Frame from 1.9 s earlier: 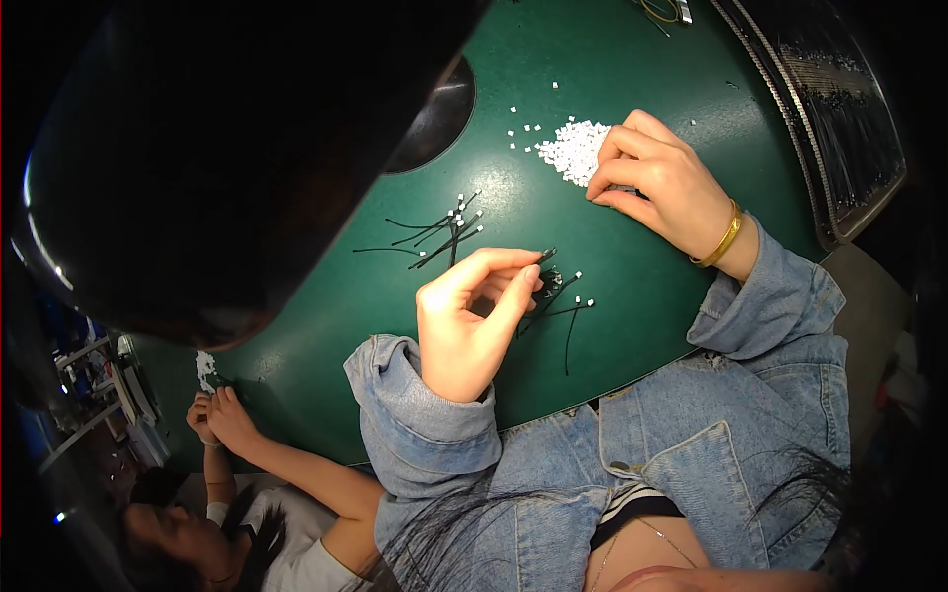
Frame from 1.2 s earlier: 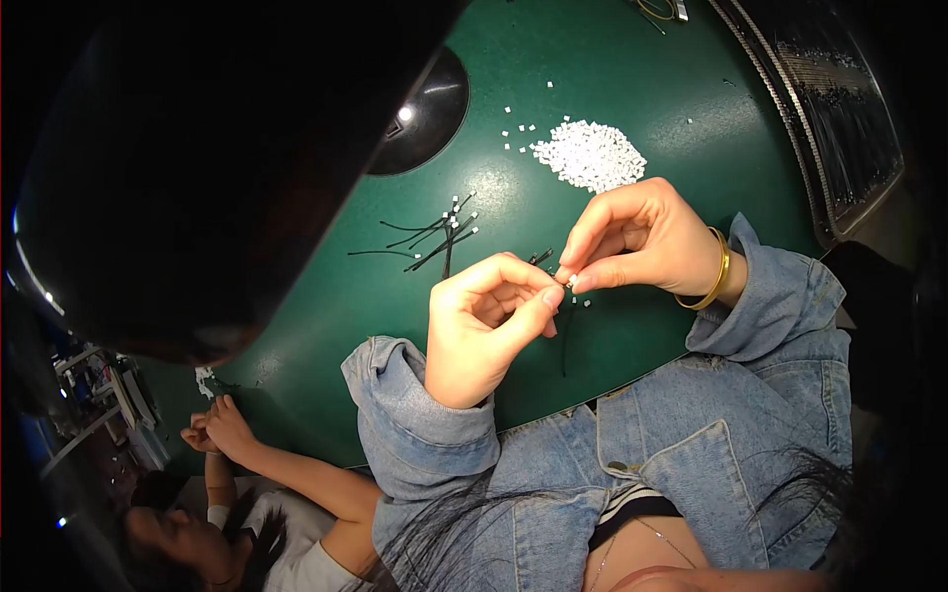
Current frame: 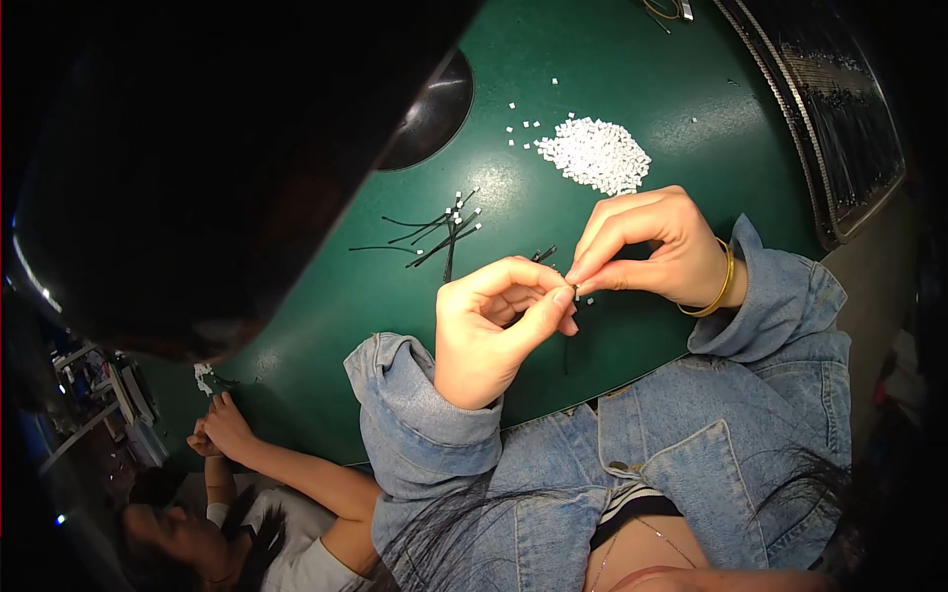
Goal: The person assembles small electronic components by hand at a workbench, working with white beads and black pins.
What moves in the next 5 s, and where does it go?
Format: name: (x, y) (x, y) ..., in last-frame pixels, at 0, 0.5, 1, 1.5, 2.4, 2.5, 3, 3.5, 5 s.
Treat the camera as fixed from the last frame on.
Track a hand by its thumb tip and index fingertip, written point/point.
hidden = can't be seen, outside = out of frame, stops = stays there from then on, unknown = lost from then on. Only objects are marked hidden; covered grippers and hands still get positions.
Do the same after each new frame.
short black wire: (570, 290) (571, 288) (571, 285) (534, 254) (434, 255) stops
small white connector bead: (575, 287) (573, 288) (578, 282) (544, 249) (470, 231) stops
short black wire: hidden hidden hidden hidden (551, 257) (557, 260) (554, 270) (561, 279) (413, 224)
small white connector bead: hidden hidden hidden hidden hidden hidden (566, 264) (568, 277) (437, 191)
left hand: (563, 292)/(566, 289) (563, 291)/(565, 288) (564, 294)/(565, 288) (538, 268)/(539, 262) (542, 281)/(543, 277) (547, 278)/(549, 269) (549, 278)/(549, 279) (555, 284)/(555, 283) (518, 275)/(514, 271)
right hand: (590, 286)/(581, 275) (585, 289)/(579, 276) (591, 281)/(582, 270) (582, 257)/(575, 241) (582, 182)/(579, 174) (583, 183)/(580, 175) (581, 265)/(567, 254) (581, 287)/(575, 272) (590, 190)/(586, 179)

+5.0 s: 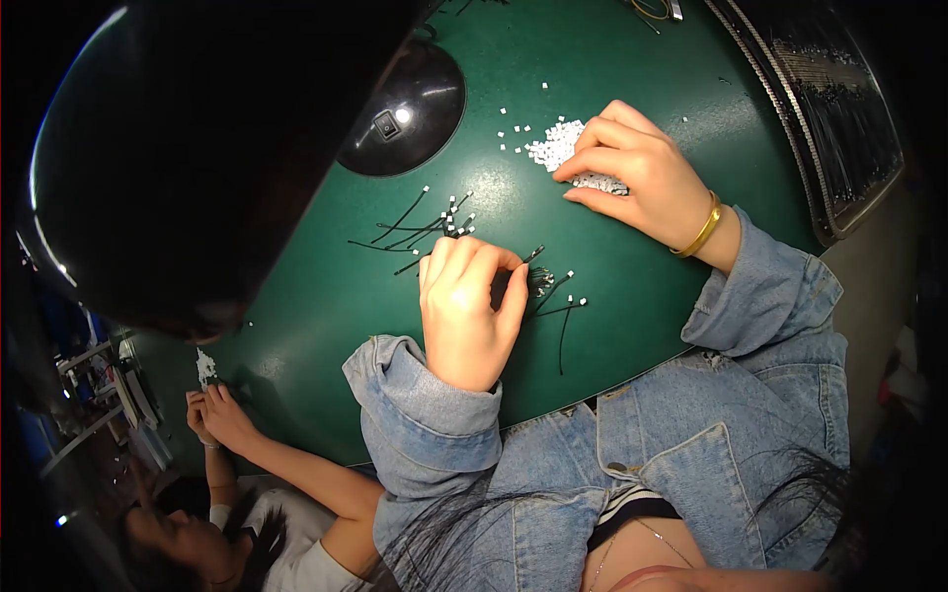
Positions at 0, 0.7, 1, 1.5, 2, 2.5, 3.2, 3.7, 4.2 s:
short black wire: (529, 259) (551, 267) (553, 270) (557, 277) (555, 275) (561, 280) (561, 277) hidden hidden
small white connector bead: hidden (558, 260) (558, 265) (564, 268) (564, 272) (568, 277) (566, 274) hidden hidden
left hand: (511, 271)/(506, 266) (546, 277)/(548, 272) (545, 279)/(544, 275) (549, 287)/(547, 283) (551, 286)/(548, 287) (555, 288)/(558, 285) (554, 284)/(556, 280) (529, 267)/(528, 255) (531, 262)/(526, 253)
right hand: (580, 188)/(576, 177) (571, 255)/(551, 249) (569, 265)/(551, 259) (571, 268)/(557, 263) (572, 273)/(557, 269) (580, 279)/(568, 271) (585, 277)/(575, 271) (603, 182)/(603, 172) (587, 190)/(586, 182)

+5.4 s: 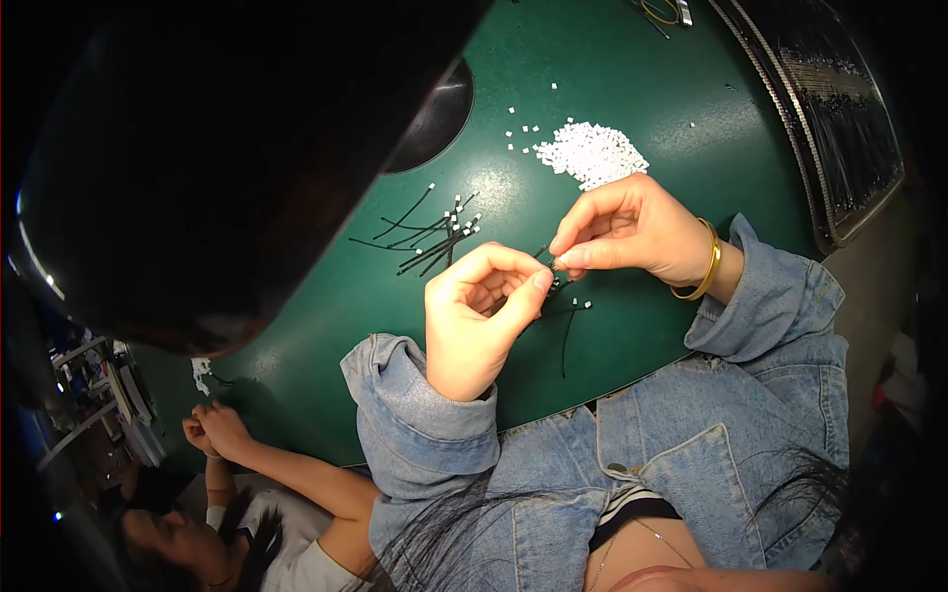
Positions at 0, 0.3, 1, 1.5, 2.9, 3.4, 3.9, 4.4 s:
short black wire: (550, 268) (552, 270) (555, 275) hidden (445, 238) stops
small white connector bead: (558, 262) (560, 269) (559, 275) hidden (472, 213) stops
short black wire: hidden hidden hidden hidden (523, 243) (529, 254) (532, 250) (543, 255)
left hand: (544, 277)/(539, 274) (549, 279)/(544, 277) (551, 280)/(552, 274) (497, 254)/(494, 240) (516, 251)/(516, 250) (522, 260)/(521, 256) (529, 258)/(525, 256) (536, 260)/(535, 259)
right hand: (574, 262)/(557, 254) (573, 274)/(561, 266) (575, 275)/(561, 267) (589, 176)/(584, 162) (547, 195)/(545, 185) (552, 248)/(533, 243) (555, 246)/(538, 230) (560, 258)/(555, 245)

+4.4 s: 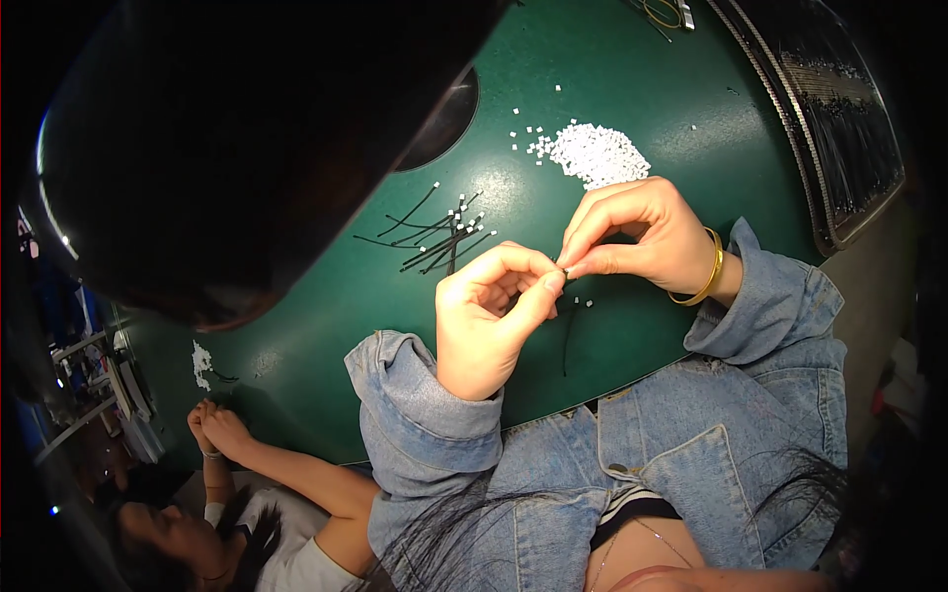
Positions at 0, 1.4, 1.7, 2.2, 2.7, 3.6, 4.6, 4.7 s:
left hand: (555, 276)/(554, 275) (531, 280)/(524, 275) (529, 285)/(526, 274) (529, 282)/(526, 270) (545, 286)/(547, 276) (549, 284)/(549, 278) (552, 278)/(553, 272) (554, 279)/(555, 273)
right hand: (578, 273)/(573, 262) (576, 208)/(563, 197) (572, 247)/(556, 239) (570, 262)/(554, 252) (570, 272)/(556, 258) (565, 272)/(560, 273) (578, 264)/(577, 255) (579, 265)/(579, 256)

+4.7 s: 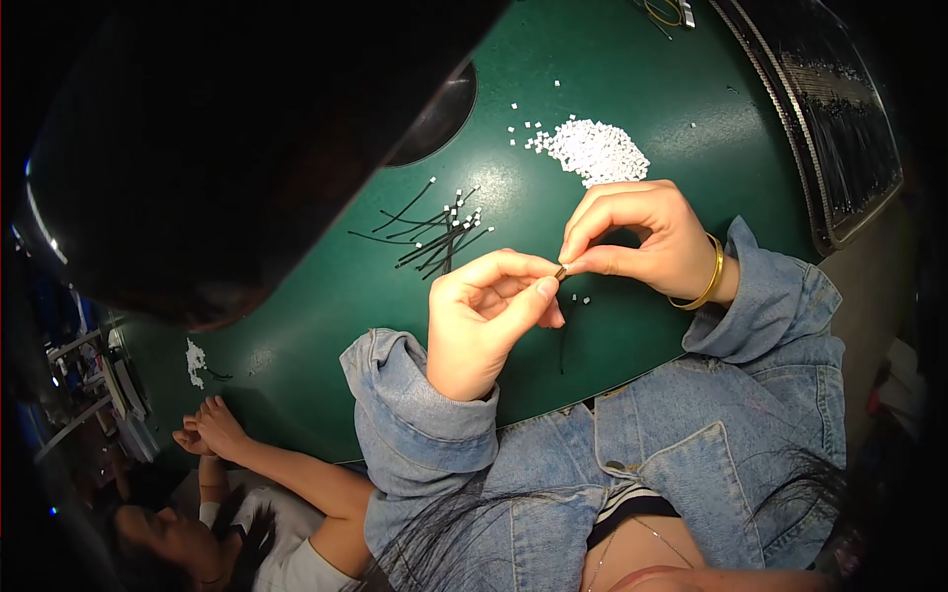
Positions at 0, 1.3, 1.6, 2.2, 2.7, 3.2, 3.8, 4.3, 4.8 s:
short black wire: (557, 275) hidden (515, 252) hidden hidden hidden hidden hidden hidden
small white connector bead: (564, 268) (573, 289) (527, 247) hidden hidden hidden hidden hidden hidden
short black wire: hidden hidden hidden (547, 281) (547, 269) (539, 262) (561, 273) (572, 277) (576, 273)
right hand: (577, 268)/(576, 258) (583, 288)/(573, 276) (598, 223)/(589, 208) (589, 183)/(586, 171) (589, 181)/(589, 174) (581, 242)/(565, 234) (583, 274)/(570, 264) (585, 279)/(578, 273) (592, 269)/(589, 261)

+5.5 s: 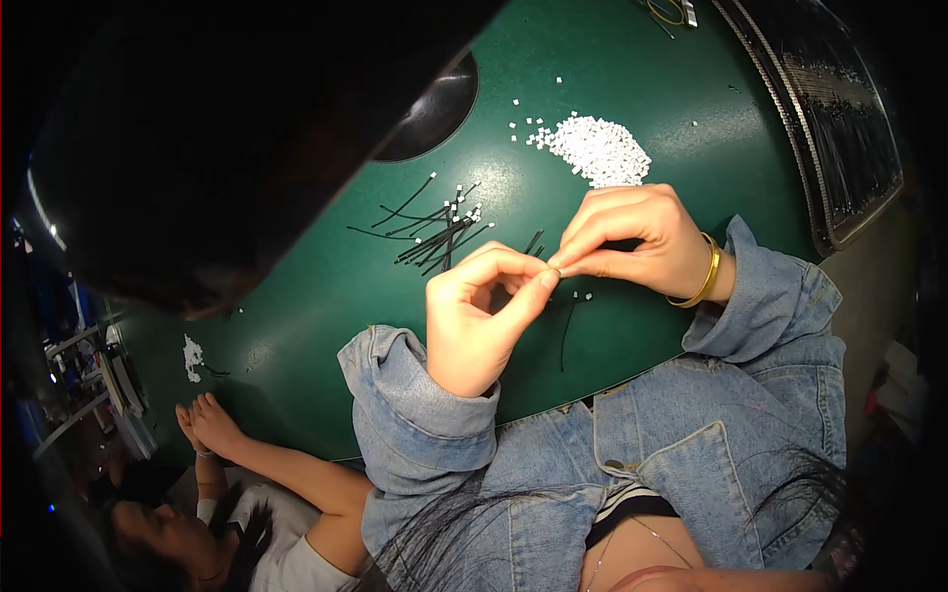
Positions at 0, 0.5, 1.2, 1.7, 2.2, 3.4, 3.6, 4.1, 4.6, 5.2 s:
short black wire: hidden (531, 241) (554, 253) (567, 268) (561, 272) hidden hidden hidden hidden hidden
small white connector bead: hidden hidden (566, 232) (573, 269) (565, 274) hidden hidden hidden hidden hidden
short black wire: hidden hidden hidden hidden hidden hidden hidden (544, 253) (548, 261) (561, 266)
left hand: (548, 283)/(547, 268) (518, 257)/(513, 238) (539, 269)/(543, 262) (564, 276)/(565, 272) (557, 275)/(560, 274) (535, 262)/(524, 253) (547, 264)/(539, 260) (540, 260)/(544, 255) (540, 268)/(540, 261) (554, 277)/(553, 267)
right hand: (575, 275)/(569, 268) (602, 158)/(599, 149) (572, 231)/(565, 219) (585, 274)/(578, 265) (581, 278)/(573, 269) (601, 174)/(599, 165) (604, 182)/(606, 175) (606, 182)/(602, 172) (582, 210)/(570, 201) (576, 263)/(568, 257)

